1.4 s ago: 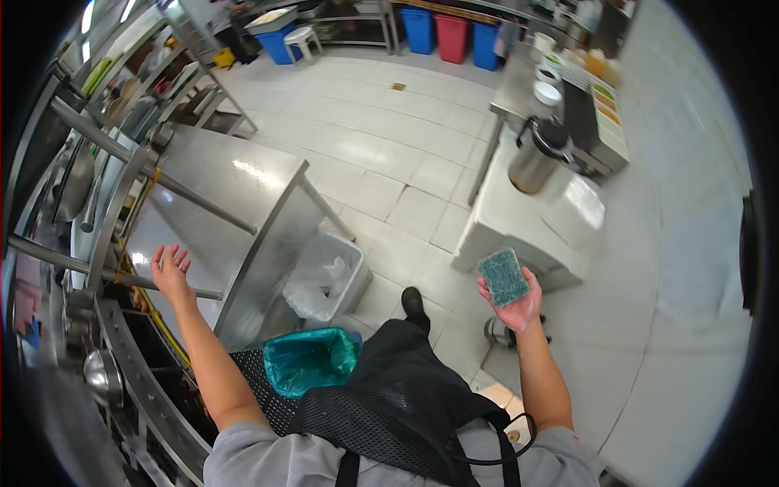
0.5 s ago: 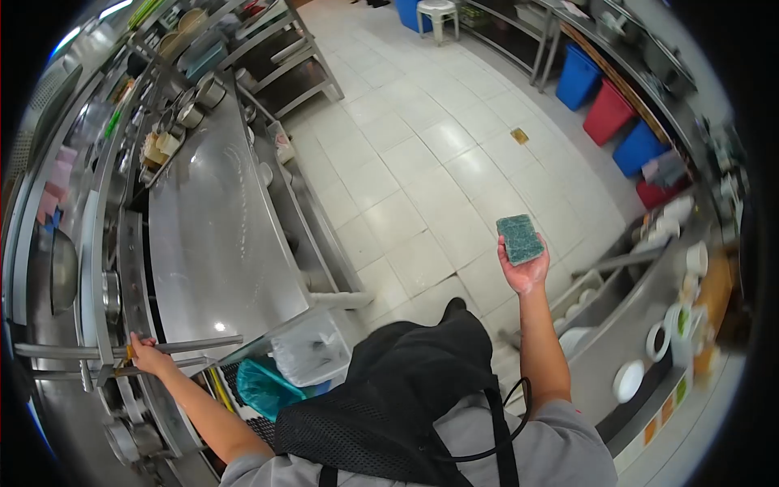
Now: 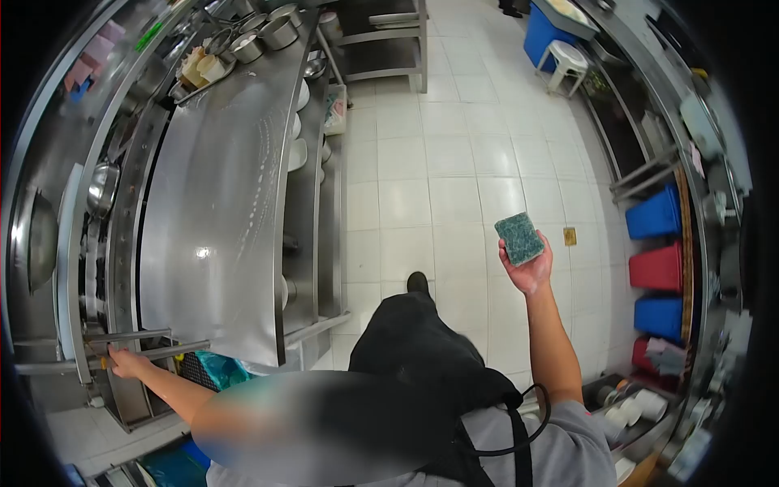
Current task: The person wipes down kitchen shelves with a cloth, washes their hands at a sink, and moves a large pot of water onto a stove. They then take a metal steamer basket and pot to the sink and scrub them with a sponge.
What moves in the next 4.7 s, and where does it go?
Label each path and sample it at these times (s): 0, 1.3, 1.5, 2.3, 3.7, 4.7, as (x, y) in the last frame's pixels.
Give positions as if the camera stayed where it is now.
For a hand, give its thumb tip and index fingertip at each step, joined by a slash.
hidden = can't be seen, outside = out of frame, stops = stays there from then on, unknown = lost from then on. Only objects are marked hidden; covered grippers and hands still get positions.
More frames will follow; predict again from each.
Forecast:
green scouring sponge: (519, 239) (335, 120) (318, 124) (295, 165) (299, 175) (270, 186)
white squarish dish: (296, 155) hidden hidden (294, 187) hidden hidden
left hand: (113, 342)/(116, 346) (345, 213)/(340, 217) (331, 190)/(315, 190) (312, 195)/(307, 200) (278, 157)/(268, 167) (297, 233)/(288, 247)
right hand: (538, 230)/(516, 224) (327, 114)/(329, 123) (314, 124)/(309, 124) (303, 165)/(293, 164) (304, 177)/(290, 174) (276, 190)/(266, 186)

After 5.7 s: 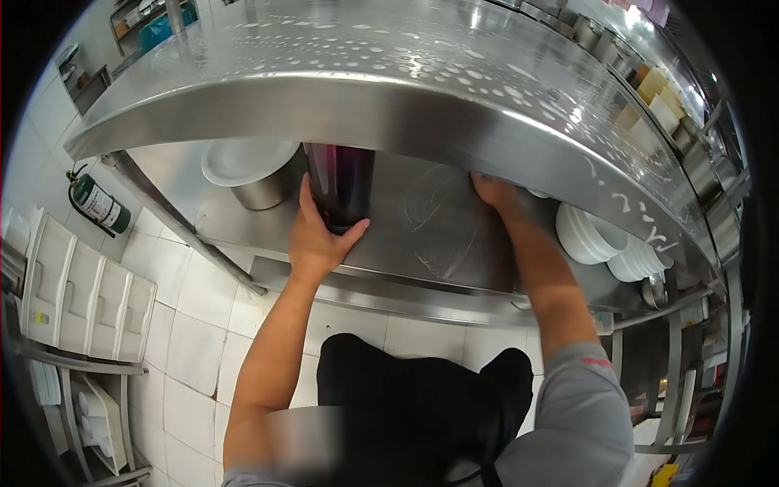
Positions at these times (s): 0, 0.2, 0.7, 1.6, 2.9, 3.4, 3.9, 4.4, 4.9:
green scouring sponge: (410, 180) (403, 170) (518, 247) (527, 253) (503, 235) (452, 223) (394, 210) (336, 199) (336, 202)
purple and black bottle: (340, 183) (340, 186) (357, 165) hidden hidden hidden hidden hidden hidden
steel pot covered with a white plate: (253, 169) (253, 169) (253, 169) (253, 169) (253, 169) (253, 169) (253, 169) (253, 169) (235, 192)
left hand: (364, 219)/(300, 172) (366, 221)/(303, 173) (387, 189)/(327, 141) unknown
right hand: (471, 166)/(474, 153) (404, 185)/(408, 180) (512, 267)/(518, 241) (521, 269)/(526, 243) (502, 248)/(503, 222) unknown

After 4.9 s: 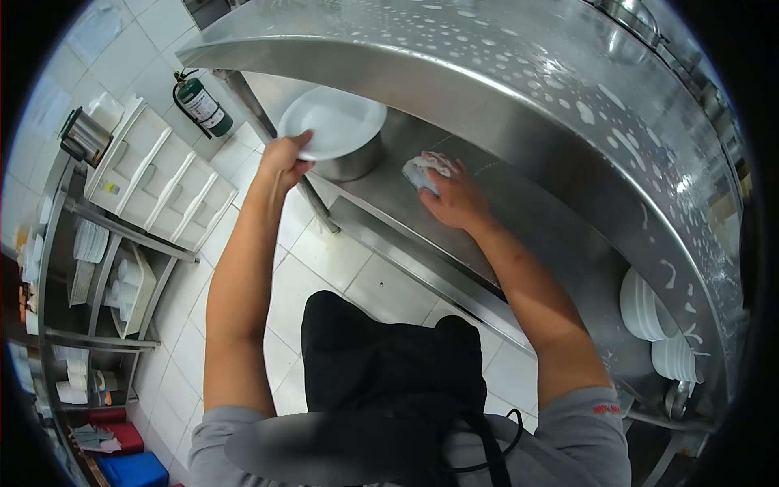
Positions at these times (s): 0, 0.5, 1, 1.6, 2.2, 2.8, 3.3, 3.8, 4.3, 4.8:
green scouring sponge: (427, 172) (426, 173) (426, 172) (424, 170) (425, 170) (424, 167) (444, 144) (372, 173) (302, 139) (304, 182)
steel pot covered with a white plate: (335, 131) (308, 251) (403, 243) (419, 241) stops
steel pot covered with a white plate: (408, 82) (408, 82) (408, 82) (372, 103) (331, 131) (323, 241) (359, 209) stops
left hand: (309, 129)/(308, 135) (288, 252)/(287, 247) (393, 234)/(390, 232) (379, 43)/(385, 50) (304, 127)/(304, 128) (302, 250)/(300, 244) (339, 235)/(331, 237) (264, 98)/(232, 99) (256, 86)/(241, 93) (257, 86)/(241, 92)
right hand: (426, 188)/(428, 166) (425, 186)/(425, 164) (424, 187)/(427, 163) (422, 184)/(425, 160) (423, 185)/(423, 161) (422, 179)/(423, 154) (445, 155)/(448, 134) (384, 175)/(369, 159) (307, 144)/(303, 131) (313, 186)/(302, 175)

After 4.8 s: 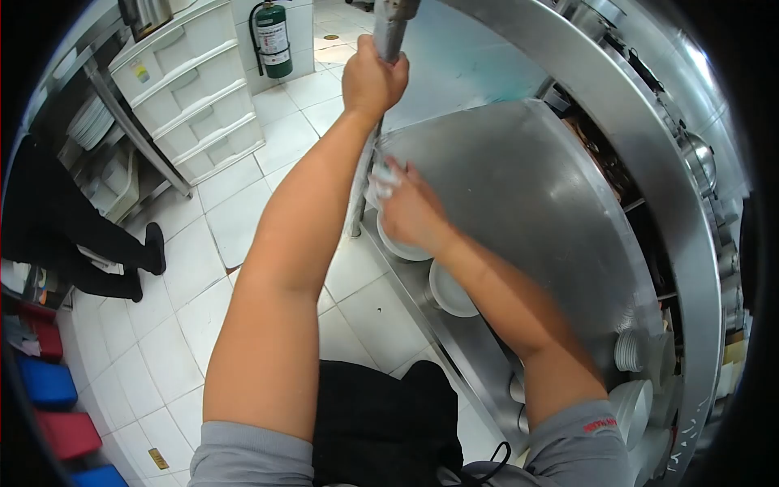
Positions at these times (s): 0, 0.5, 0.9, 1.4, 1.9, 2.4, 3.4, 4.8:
green scouring sponge: (383, 185) (576, 186) (501, 111) (575, 193) (581, 419) (565, 428) outside outside
left hand: (402, 52)/(378, 46) (405, 53)/(383, 47) (402, 54)/(383, 49) (400, 53)/(380, 45) (395, 50)/(360, 35) (419, 73)/(379, 66) (570, 383)/(572, 369) (567, 383)/(577, 361)
right hand: (393, 196)/(384, 176) (565, 188)/(568, 185) (499, 114)/(502, 106) (566, 188)/(576, 190) (571, 422)/(586, 412) (548, 437)/(574, 427) outside outside

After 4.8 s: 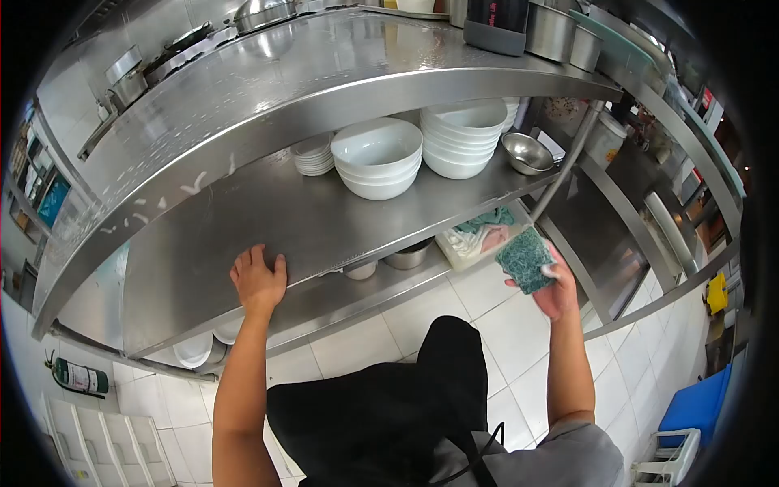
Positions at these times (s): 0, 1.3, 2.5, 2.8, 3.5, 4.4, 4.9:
green scouring sponge: (526, 261) (276, 231) (282, 232) (282, 230) (284, 233) (287, 230) (259, 287)
pink cloth: (493, 239) (493, 239) (491, 235) (491, 218) hidden (481, 235) hidden
left hand: (278, 256)/(261, 245) (292, 232)/(266, 225) (302, 232)/(274, 224) (303, 231)/(276, 224) (302, 232)/(278, 223) (300, 233)/(276, 224) (259, 297)/(234, 286)
right hand: (549, 264)/(527, 237) (459, 246)/(461, 248) (494, 222)/(496, 214) (508, 184)/(506, 182) (473, 237)/(471, 220) (485, 204)/(489, 195) (419, 283)/(419, 291)

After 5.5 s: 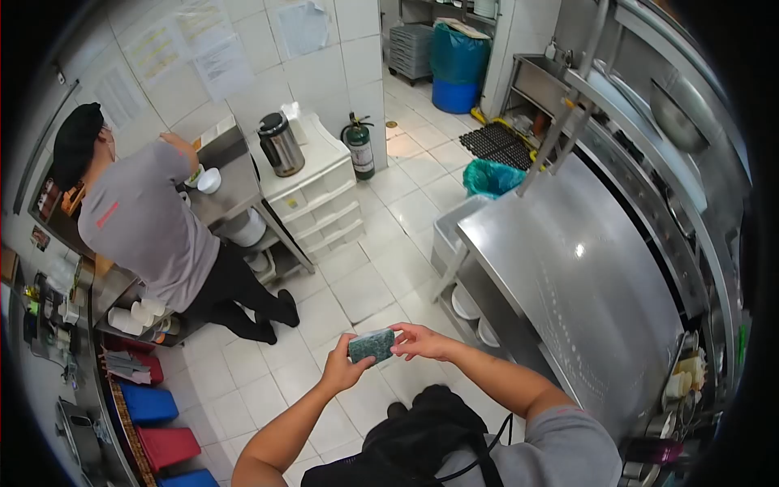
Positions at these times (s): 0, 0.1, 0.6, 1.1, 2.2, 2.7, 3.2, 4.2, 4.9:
green scouring sponge: (371, 347) (370, 331) (411, 160) (493, 184) (550, 141) (567, 99) (588, 79) stops
left hand: (373, 357)/(359, 337) (370, 336)/(357, 316) (311, 239)/(306, 238) (382, 125)/(380, 126) (462, 76)/(458, 76) (507, 68)/(506, 69) (533, 57)/(533, 58) (509, 63)/(505, 63) (566, 56)/(568, 60)
right hand: (392, 347)/(385, 329) (385, 324)/(380, 316) (418, 135)/(417, 140) (491, 148)/(489, 154) (552, 114)/(548, 118) (569, 76)/(567, 78) (577, 62)/(574, 67) (555, 74)/(554, 76) (565, 58)/(562, 59)

